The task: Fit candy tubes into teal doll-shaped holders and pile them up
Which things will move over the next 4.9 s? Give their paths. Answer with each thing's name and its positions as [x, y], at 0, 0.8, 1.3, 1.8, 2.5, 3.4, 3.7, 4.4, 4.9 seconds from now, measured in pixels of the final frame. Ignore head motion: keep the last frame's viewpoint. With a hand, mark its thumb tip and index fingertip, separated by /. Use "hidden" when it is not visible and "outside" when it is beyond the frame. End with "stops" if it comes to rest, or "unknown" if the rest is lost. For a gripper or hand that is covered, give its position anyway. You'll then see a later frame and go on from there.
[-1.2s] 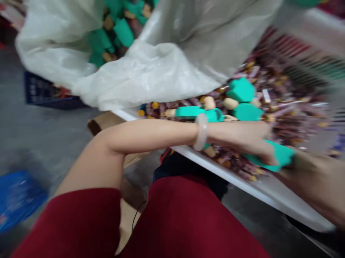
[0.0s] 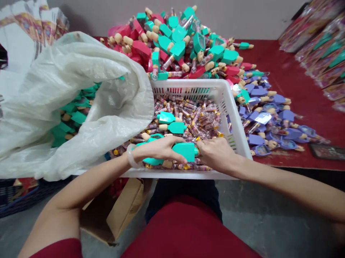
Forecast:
teal doll-shaped holder: [184, 152] [165, 42] [161, 36] stops
candy tube with yellow cap: hidden hidden [193, 117] [296, 9] [206, 85] [195, 103] [179, 88] [196, 100] [198, 111]
left hand: [189, 163]/[184, 153] [170, 80]/[174, 51] [183, 131]/[183, 116] [260, 197]/[264, 174] [192, 131]/[191, 125] [185, 119]/[180, 122] unknown
right hand: [200, 150]/[201, 150] [205, 116]/[205, 111] [192, 124]/[196, 123] outside/[283, 27] [201, 81]/[203, 78] [191, 83]/[198, 93] [172, 69]/[183, 80] [193, 77]/[204, 94] [194, 93]/[203, 107]

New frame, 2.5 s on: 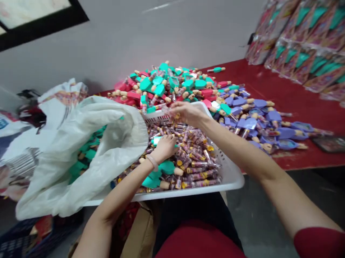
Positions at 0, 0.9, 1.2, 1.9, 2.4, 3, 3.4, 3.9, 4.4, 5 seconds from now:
teal doll-shaped holder: [174, 145] [164, 145] [164, 146] [162, 150] [166, 147] [166, 153] [167, 147] [169, 149] [169, 152] [167, 147]
candy tube with yellow cap: [175, 115] [177, 128] [162, 119] [171, 127] [177, 133] [177, 132] [177, 134] [177, 129] [179, 132] [177, 133]
left hand: [181, 149]/[180, 143] [167, 142]/[165, 144] unknown
right hand: [170, 113]/[172, 110] [169, 113]/[175, 119] [151, 109]/[159, 114] [162, 113]/[172, 122] [168, 121]/[179, 129] [169, 119]/[179, 130] [171, 120]/[178, 129] [171, 118]/[182, 127] [172, 114]/[184, 127] [169, 117]/[178, 125]

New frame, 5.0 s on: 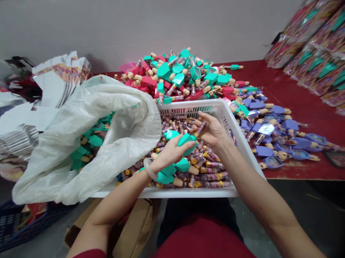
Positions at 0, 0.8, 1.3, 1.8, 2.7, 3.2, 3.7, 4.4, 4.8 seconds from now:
teal doll-shaped holder: [187, 143] [188, 142] [191, 148] [186, 143] [182, 141] [180, 79] stops
teal doll-shaped holder: [172, 135] [172, 135] [172, 135] [172, 135] [174, 135] [175, 135] [173, 131] [182, 135] [185, 136]
candy tube with yellow cap: [201, 129] [202, 131] [208, 127] [201, 136] [193, 139] [172, 90] stops
candy tube with yellow cap: hidden hidden hidden hidden hidden [193, 138] [187, 140] [193, 143] [197, 145]
left hand: [196, 142]/[191, 146] [197, 145]/[189, 141] [199, 142]/[195, 156] [194, 149]/[189, 145] [182, 139]/[184, 132] [188, 134]/[187, 125] [168, 113]/[168, 119] [177, 115]/[173, 122] [184, 117]/[177, 123]
right hand: [198, 111]/[207, 121] [203, 113]/[211, 126] [207, 107]/[217, 122] [199, 118]/[206, 130] [194, 140]/[192, 134] [198, 142]/[196, 142] [186, 144]/[185, 138] [187, 146]/[187, 145] [189, 148]/[191, 149]

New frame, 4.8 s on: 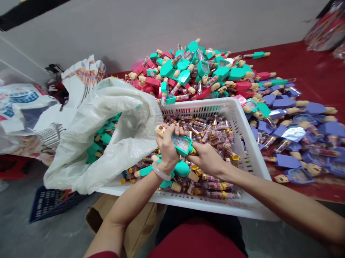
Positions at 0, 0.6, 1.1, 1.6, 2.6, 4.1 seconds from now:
teal doll-shaped holder: [181, 143] [177, 139] [172, 138] [166, 138] hidden hidden
teal doll-shaped holder: hidden hidden hidden hidden [167, 168] [183, 157]
candy tube with yellow cap: [196, 152] [192, 145] [188, 145] [186, 142] hidden hidden
candy tube with yellow cap: hidden hidden hidden hidden [195, 134] [195, 152]
white plastic sack: [105, 135] [105, 135] [105, 135] [105, 135] hidden [93, 140]
left hand: [178, 124]/[171, 130] [172, 121]/[168, 129] [169, 123]/[167, 128] [166, 115]/[162, 121] unknown
right hand: [188, 155]/[190, 155] [187, 148]/[190, 146] [182, 149]/[185, 147] [187, 137]/[187, 142] [198, 141]/[198, 139] [195, 153]/[195, 152]

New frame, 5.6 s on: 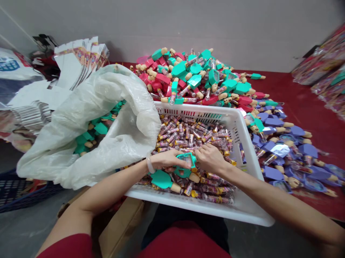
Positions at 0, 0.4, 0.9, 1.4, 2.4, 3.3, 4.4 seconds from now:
teal doll-shaped holder: [184, 160] [189, 160] [185, 142] [191, 95] [199, 77] hidden hidden
candy tube with yellow cap: [197, 157] [201, 160] [199, 141] [174, 96] hidden hidden hidden
left hand: [193, 166]/[189, 167] [187, 165]/[189, 156] [182, 141]/[184, 132] [184, 102]/[190, 109] [194, 89]/[196, 66] [179, 83]/[176, 74] unknown
right hand: [198, 156]/[198, 156] [199, 163]/[201, 164] [197, 150]/[195, 136] [196, 145]/[188, 139] [196, 146]/[191, 139] [205, 141]/[196, 129] [190, 145]/[191, 139]

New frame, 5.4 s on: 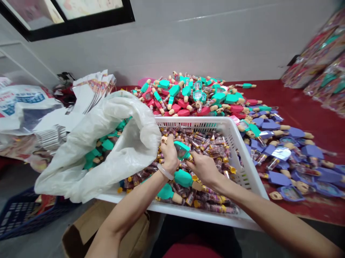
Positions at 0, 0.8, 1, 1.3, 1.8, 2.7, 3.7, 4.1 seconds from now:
teal doll-shaped holder: [182, 150] [183, 151] [180, 148] [174, 146] [173, 145] [188, 104] hidden hidden
teal doll-shaped holder: [184, 178] [184, 178] [184, 178] [184, 178] [184, 178] [184, 178] [171, 144] [168, 144]
candy tube with yellow cap: [194, 158] [194, 159] [192, 156] [187, 155] [186, 155] [204, 93] hidden hidden
candy tube with yellow cap: hidden hidden hidden hidden hidden [217, 148] [188, 144] [190, 141]
left hand: [173, 133]/[174, 139] [174, 133]/[177, 139] [170, 131]/[173, 137] [164, 131]/[167, 136] [160, 129]/[167, 135] [176, 108]/[176, 116] [164, 130]/[164, 133] [160, 131]/[162, 135]
right hand: [188, 160]/[189, 159] [184, 161]/[191, 167] [183, 160]/[189, 165] [184, 157]/[187, 159] [183, 158]/[185, 157] [215, 155]/[217, 146] [187, 153]/[185, 140] [183, 146]/[185, 147]

